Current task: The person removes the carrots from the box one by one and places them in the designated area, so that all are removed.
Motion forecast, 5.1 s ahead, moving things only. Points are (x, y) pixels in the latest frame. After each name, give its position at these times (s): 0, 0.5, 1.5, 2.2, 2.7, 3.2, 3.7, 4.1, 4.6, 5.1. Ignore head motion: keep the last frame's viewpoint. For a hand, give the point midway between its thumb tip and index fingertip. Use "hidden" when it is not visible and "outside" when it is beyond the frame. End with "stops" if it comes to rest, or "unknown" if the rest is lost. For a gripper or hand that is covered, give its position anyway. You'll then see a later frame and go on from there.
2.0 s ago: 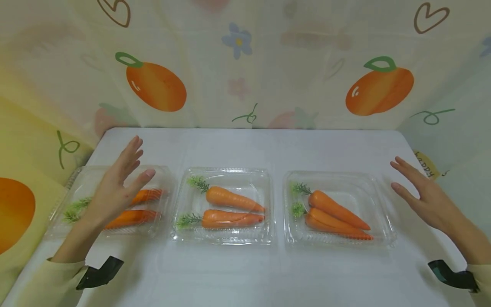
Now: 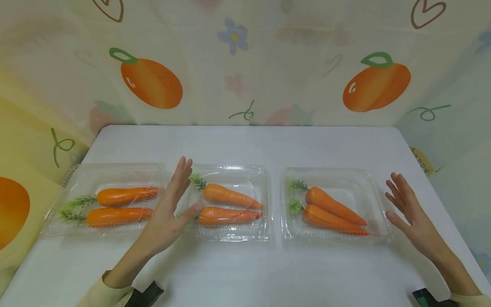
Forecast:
left hand: (191, 181) (200, 187) (223, 191) (264, 203) (291, 211) (301, 217) stops
right hand: (383, 194) (381, 203) (378, 216) (375, 220) (372, 221) (370, 220) (368, 221) (367, 221) (368, 218) (366, 216)

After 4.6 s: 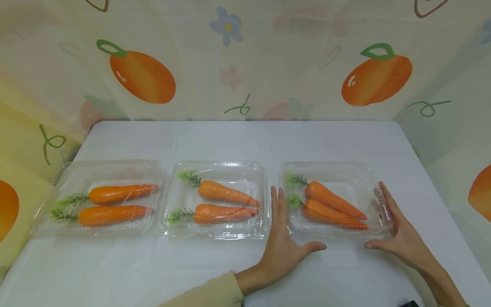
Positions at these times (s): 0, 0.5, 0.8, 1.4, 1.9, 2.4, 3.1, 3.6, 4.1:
left hand: (298, 215) (296, 212) (296, 211) (293, 208) (288, 203) (285, 203) (287, 205) (294, 207) (295, 209)
right hand: (366, 215) (363, 213) (362, 215) (361, 213) (364, 209) (369, 208) (377, 206) (385, 199) (388, 188)

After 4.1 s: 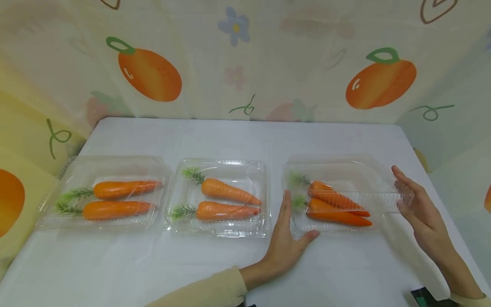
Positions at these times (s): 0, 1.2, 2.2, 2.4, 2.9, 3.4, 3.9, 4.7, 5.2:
clear plastic clamshell box: (341, 194) (339, 191) (335, 188) (334, 187) stops
right hand: (391, 190) (397, 157) (385, 135) (382, 134) (377, 132) (369, 128) (366, 127) (359, 126) (353, 129)

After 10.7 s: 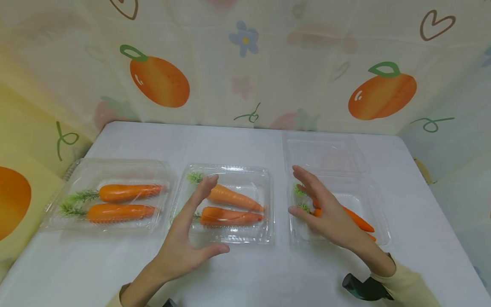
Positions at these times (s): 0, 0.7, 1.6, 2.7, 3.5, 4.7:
left hand: (215, 209) (179, 205) (180, 208) (186, 215) (187, 212) (186, 208)
right hand: (286, 187) (270, 202) (254, 207) (251, 216) (250, 214) (251, 209)

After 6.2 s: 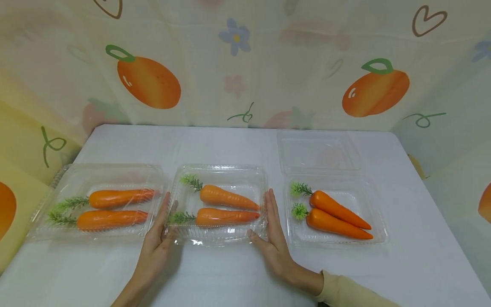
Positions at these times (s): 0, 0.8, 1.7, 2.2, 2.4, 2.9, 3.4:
right hand: (253, 211) (257, 210) (255, 199) (254, 188) (255, 182) (257, 166) (258, 152)

